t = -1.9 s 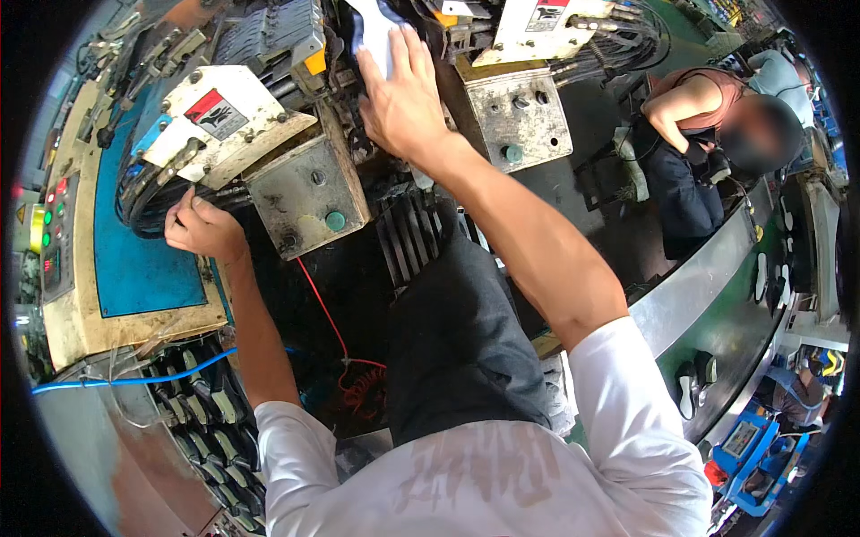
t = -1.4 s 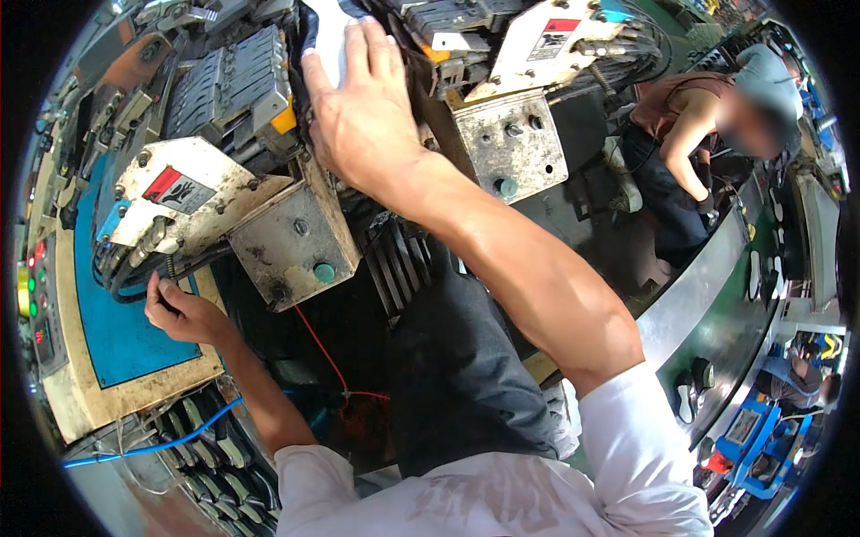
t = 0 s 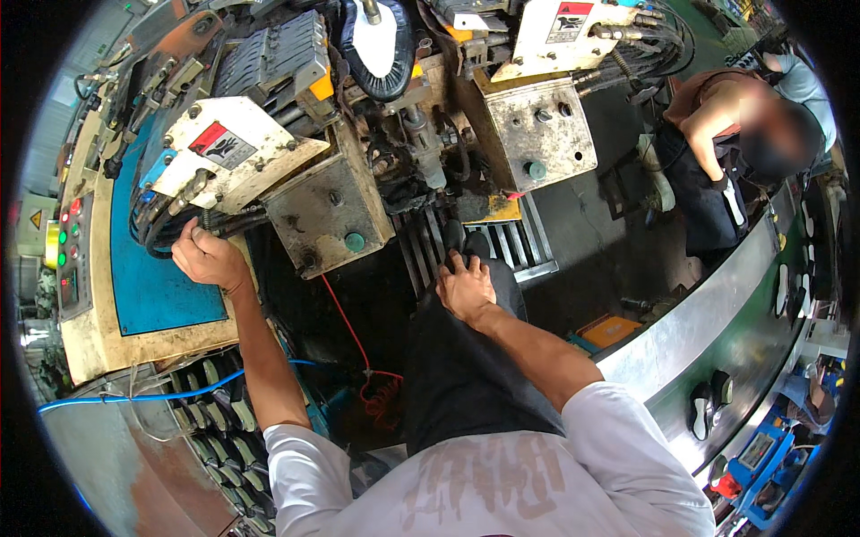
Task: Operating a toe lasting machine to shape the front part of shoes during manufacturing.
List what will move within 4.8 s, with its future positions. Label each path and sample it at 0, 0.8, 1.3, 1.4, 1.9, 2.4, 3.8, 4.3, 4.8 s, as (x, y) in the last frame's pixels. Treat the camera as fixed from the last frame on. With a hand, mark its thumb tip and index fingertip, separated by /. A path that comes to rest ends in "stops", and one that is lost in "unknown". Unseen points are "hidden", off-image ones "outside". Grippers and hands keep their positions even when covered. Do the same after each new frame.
black shoe with white insole: (375, 47) (375, 47) (375, 47) (375, 47) (375, 47) (375, 47) (349, 468) outside outside
left hand: (195, 230)/(195, 218) (198, 228)/(197, 216) (198, 229)/(197, 216) (198, 228)/(197, 216) (203, 224)/(203, 213) (266, 215)/(259, 196) (372, 469)/(314, 437) outside outside
right hand: (441, 285)/(444, 269) (452, 280)/(456, 265) (453, 278)/(456, 264) (454, 278)/(457, 264) (473, 275)/(477, 258) (486, 278)/(487, 261) (497, 256)/(497, 234) (481, 238)/(479, 215) (487, 239)/(482, 218)

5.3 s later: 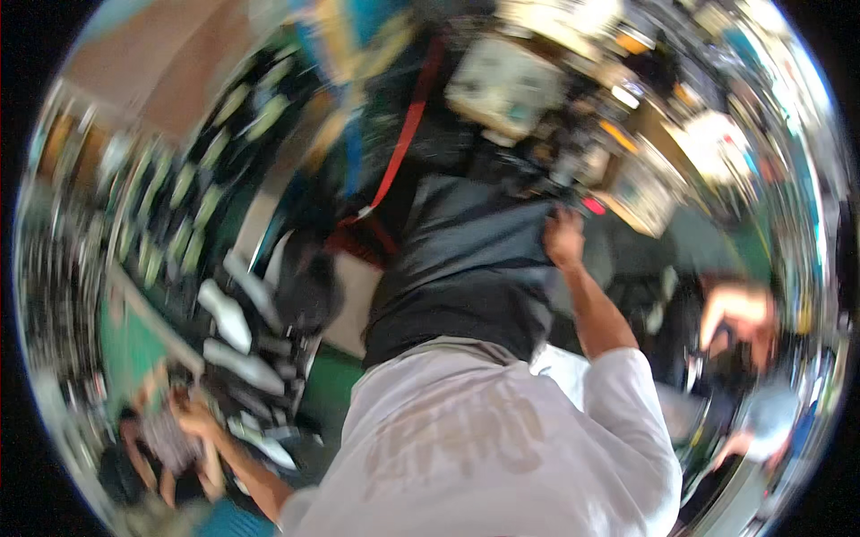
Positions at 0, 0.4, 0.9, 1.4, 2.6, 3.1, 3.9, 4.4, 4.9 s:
black shoe with white insole: (574, 484) (574, 484) (574, 484) (543, 478) (566, 253) (586, 253) (575, 252) (576, 244) (673, 108)
left hand: (191, 393)/(185, 386) (513, 190)/(526, 190) (536, 324)/(541, 328) (542, 326)/(547, 328) (572, 216)/(578, 196) (570, 269)/(599, 230) (572, 218)/(566, 206) (566, 200)/(565, 198) outside
right hand: (555, 222)/(563, 208) (563, 329)/(566, 323) (515, 502)/(540, 507) (523, 468)/(543, 482) (530, 269)/(565, 257) (523, 282)/(585, 261) (537, 304)/(558, 262) (539, 304)/(554, 268) (644, 149)/(661, 115)

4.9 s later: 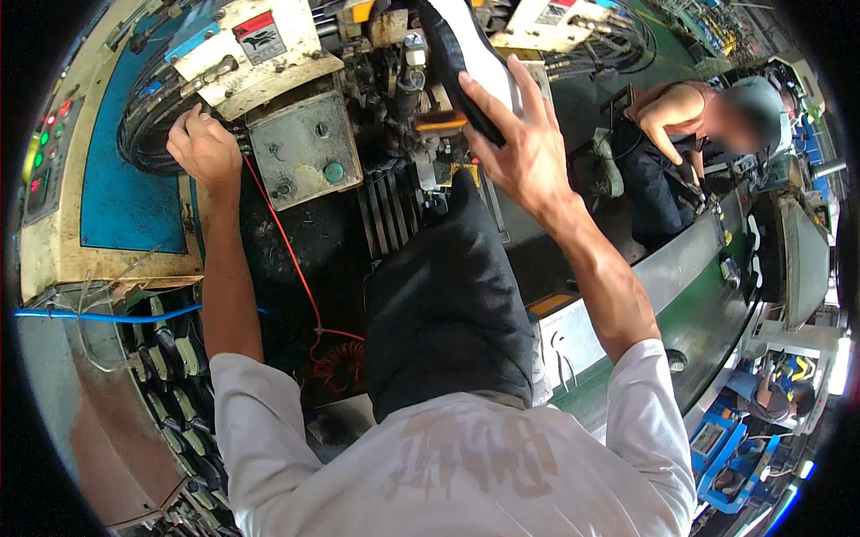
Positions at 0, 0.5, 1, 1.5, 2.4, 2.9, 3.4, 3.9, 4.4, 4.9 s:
black shoe with white insole: (470, 64) (430, 51) (424, 35) (413, 2) outside stops
black shoe with white insole: (654, 386) (654, 386) (654, 386) (654, 386) (654, 386) (654, 386) (635, 395) (617, 377) (511, 328) (518, 323)
left hand: (208, 114)/(201, 103) (208, 114)/(202, 101) (205, 118)/(202, 107) (192, 129)/(192, 120) (200, 99)/(203, 93) (208, 175)/(196, 171) (326, 217)/(319, 201) (559, 285)/(567, 265) (483, 253)/(490, 237) (505, 345)/(510, 271)
right hand: (475, 135)/(463, 84) (426, 115)/(413, 66) (419, 80)/(412, 41) (403, 33)/(404, 0) (553, 344)/(562, 330) (615, 419)/(632, 422) (617, 399)/(629, 398) (608, 374)/(588, 362) (490, 333)/(490, 292) (476, 319)/(515, 269)

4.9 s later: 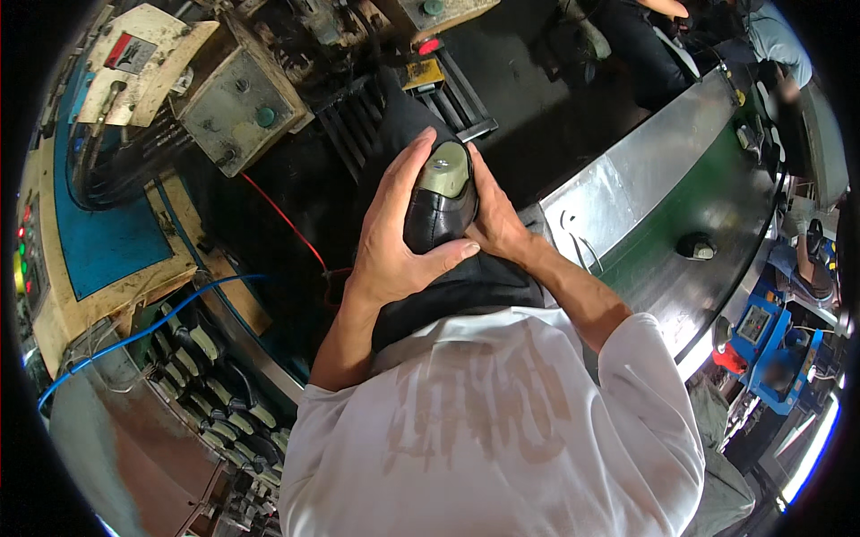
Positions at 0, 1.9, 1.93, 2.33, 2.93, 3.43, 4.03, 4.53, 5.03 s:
black shoe with white insole: outside outside outside outside outside (235, 233) (298, 246) (303, 155) (310, 173)
black shoe with white insole: (441, 199) (445, 146) (444, 144) (436, 142) outside outside outside hidden hidden
left hand: (464, 235)/(433, 140) (396, 108)/(396, 105) (396, 109)/(396, 106) (393, 112)/(393, 111) outside (220, 251)/(266, 207) (274, 249)/(314, 223) (285, 170)/(322, 152) (283, 172)/(319, 149)
right hand: (452, 216)/(471, 144) (463, 225)/(441, 192) (464, 225)/(442, 192) (467, 221)/(443, 189) (404, 27)/outside (313, 20)/outside (281, 19)/outside outside (261, 46)/outside

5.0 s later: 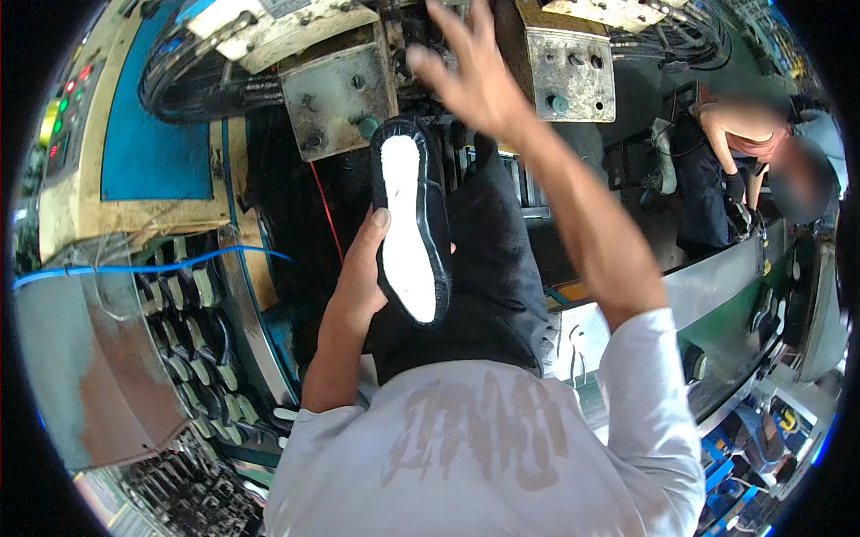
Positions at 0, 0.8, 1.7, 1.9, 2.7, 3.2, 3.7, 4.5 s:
black shoe with white insole: (408, 222) (289, 466) (398, 482) (394, 490) hidden hidden hidden hidden
black shoe with white insole: (670, 395) (670, 395) (670, 395) (670, 395) (670, 395) (662, 410) (682, 433) (500, 304)
left hand: (385, 209)/(420, 197) (297, 463)/(284, 461) (386, 489)/(382, 493) (312, 500)/(305, 500) (549, 297)/(560, 295) (522, 260)/(531, 257) (582, 320)/(587, 316) (493, 262)/(509, 241)
right hand: (420, 70)/(447, 18) (447, 205)/(444, 202) (452, 211)/(447, 203) (448, 223)/(440, 215) (628, 427)/(627, 431) (616, 399)/(612, 408) (597, 390)/(615, 391) (493, 334)/(528, 274)

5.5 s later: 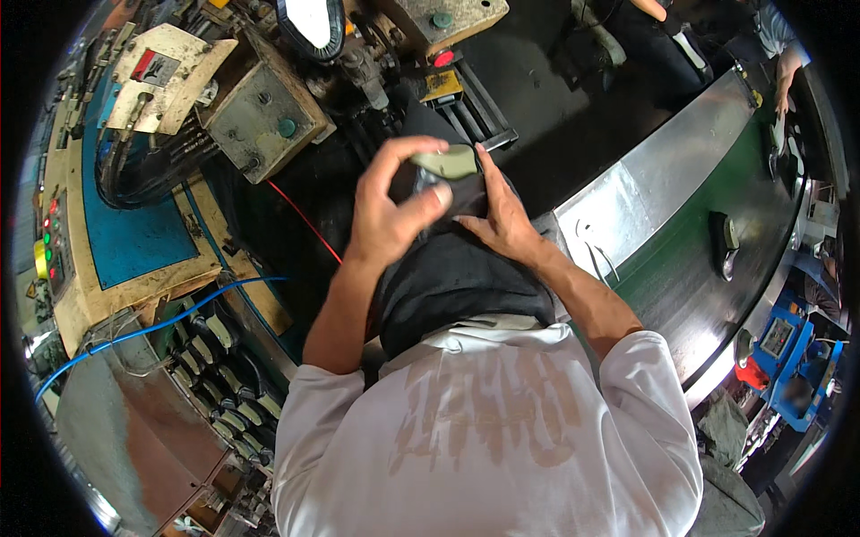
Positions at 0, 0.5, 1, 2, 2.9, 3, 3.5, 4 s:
black shoe with white insole: (310, 23) (310, 23) (310, 23) (240, 77) (288, 249) (291, 250) (305, 241) (312, 176)
black shoe with white insole: (441, 185) (444, 169) (436, 162) outside outside outside outside outside
left hand: (439, 197)/(435, 143) (410, 137)/(406, 124) (394, 125)/(395, 120) (230, 103)/(245, 70) (275, 262)/(271, 233) (278, 265)/(275, 234) (290, 257)/(289, 232) (298, 189)/(301, 168)
right hand: (460, 217)/(482, 142) (481, 240)/(446, 206) (477, 233)/(442, 207) (344, 32)/outside (314, 49)/(283, 14) (316, 46)/(286, 12) (288, 12)/outside outside

